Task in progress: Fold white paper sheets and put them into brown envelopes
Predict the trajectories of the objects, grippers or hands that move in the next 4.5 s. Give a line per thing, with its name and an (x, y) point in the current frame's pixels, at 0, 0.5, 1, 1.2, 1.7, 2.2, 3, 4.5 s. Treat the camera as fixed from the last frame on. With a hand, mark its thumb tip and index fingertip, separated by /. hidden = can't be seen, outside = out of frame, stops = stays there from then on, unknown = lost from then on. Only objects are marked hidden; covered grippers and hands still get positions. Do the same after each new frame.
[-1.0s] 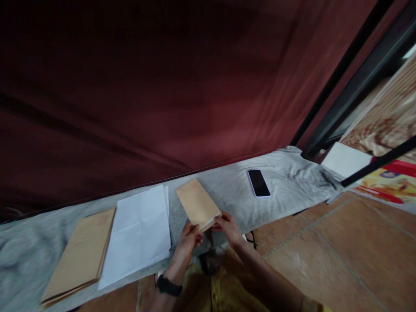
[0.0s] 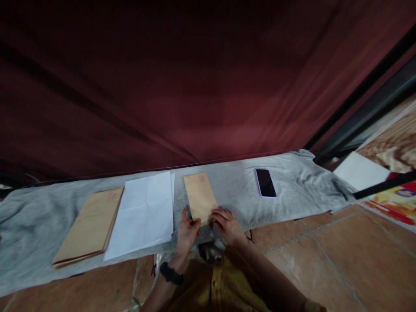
brown envelope: (201, 198) (201, 196) (200, 196) (200, 196) (200, 196) (201, 197) (204, 189) (207, 200)
left hand: (199, 219)/(188, 209) (200, 224)/(203, 219) (200, 231)/(208, 219) (201, 234)/(209, 221) (202, 236)/(204, 222) (198, 231)/(199, 222) unknown
right hand: (216, 223)/(210, 218) (215, 218)/(212, 218) (216, 214)/(212, 214) (210, 221)/(205, 216) (215, 229)/(212, 215) (215, 227)/(212, 214) (224, 210)/(219, 203) (222, 206)/(215, 202)

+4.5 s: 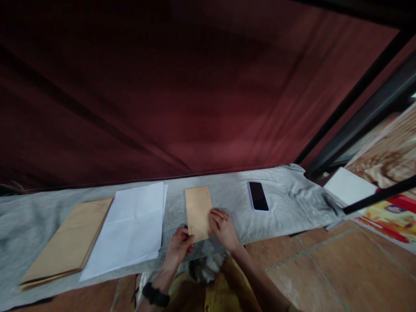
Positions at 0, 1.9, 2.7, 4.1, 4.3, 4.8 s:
brown envelope: (199, 213) (226, 200) (236, 194) (236, 197) stops
left hand: (198, 234)/(190, 236) (223, 221)/(217, 222) (237, 211)/(231, 210) (136, 264)/(128, 250) (135, 266)/(131, 251) (114, 265)/(112, 251)
right hand: (214, 219)/(208, 215) (241, 220)/(240, 220) (250, 224)/(245, 214) (168, 237)/(164, 233) (162, 242)/(158, 236) (164, 234)/(160, 235)

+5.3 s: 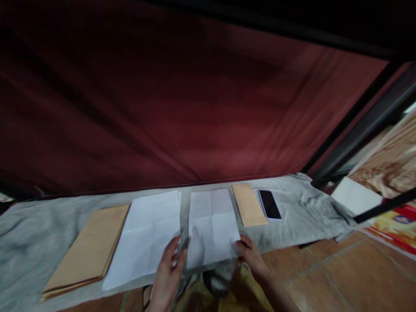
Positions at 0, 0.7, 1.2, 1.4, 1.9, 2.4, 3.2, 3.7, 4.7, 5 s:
white paper sheet: (213, 226) (213, 225) (215, 224) (215, 224) (214, 225) (214, 227) (214, 224) (214, 221) (209, 207) (209, 206)
left hand: (184, 250)/(180, 238) (212, 235)/(212, 221) (209, 232)/(204, 217) (216, 226)/(214, 212) (210, 230)/(207, 217) (212, 230)/(205, 217) (213, 260)/(214, 237) (194, 255)/(203, 248) (193, 202)/(190, 210) (191, 199)/(191, 205)
right hand: (235, 242)/(232, 242) (217, 229)/(215, 218) (224, 229)/(225, 215) (224, 229)/(224, 215) (215, 221)/(212, 211) (209, 204)/(208, 198) (241, 264)/(231, 245) (240, 240)/(235, 241) (228, 201)/(227, 203) unknown

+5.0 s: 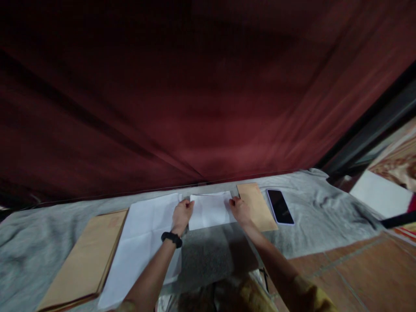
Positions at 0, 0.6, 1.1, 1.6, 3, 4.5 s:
white paper sheet: (211, 210) (211, 209) (211, 210) (211, 209) (210, 210) (216, 240)
left hand: (192, 202)/(192, 209) (192, 202)/(192, 206) (192, 205)/(190, 203) (195, 210)/(193, 200) (198, 219)/(193, 212) (222, 270)/(211, 249)

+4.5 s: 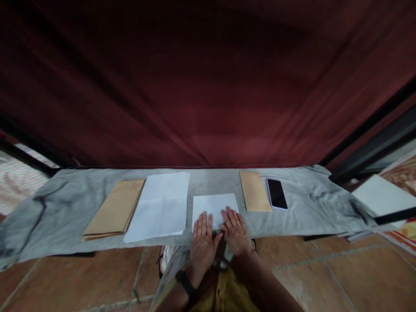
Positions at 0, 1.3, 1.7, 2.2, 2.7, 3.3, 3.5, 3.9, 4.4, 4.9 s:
left hand: (218, 234)/(210, 216) (213, 220)/(211, 206) (208, 227)/(205, 211) (211, 218)/(204, 204) (205, 227)/(200, 213) (206, 230)/(202, 214) (218, 241)/(221, 224) (219, 242)/(221, 226) (212, 234)/(212, 217) (215, 236)/(216, 220)
right hand: (224, 226)/(222, 212) (221, 217)/(220, 205) (227, 220)/(229, 205) (227, 220)/(229, 205) (234, 224)/(235, 209) (241, 241)/(239, 224) (240, 230)/(236, 217) (224, 200)/(222, 191) (230, 198)/(229, 198) (230, 207)/(232, 212)

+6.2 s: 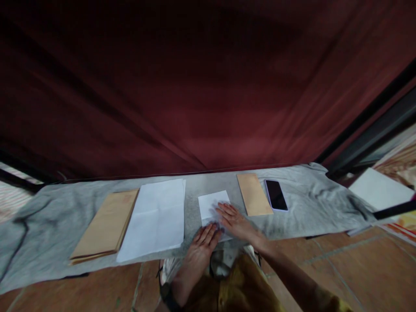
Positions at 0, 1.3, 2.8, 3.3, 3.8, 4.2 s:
white paper sheet: (216, 214) (218, 214) (217, 210) (216, 207) stops
left hand: (203, 247)/(221, 232) (227, 221)/(227, 208) (203, 226)/(205, 226) (202, 216)/(202, 218) (202, 210)/(200, 211) (202, 208)/(199, 209)
right hand: (221, 221)/(215, 211) (231, 240)/(222, 228) (235, 220)/(233, 219) (231, 209)/(231, 210) (230, 205)/(232, 205) (228, 202)/(231, 201)

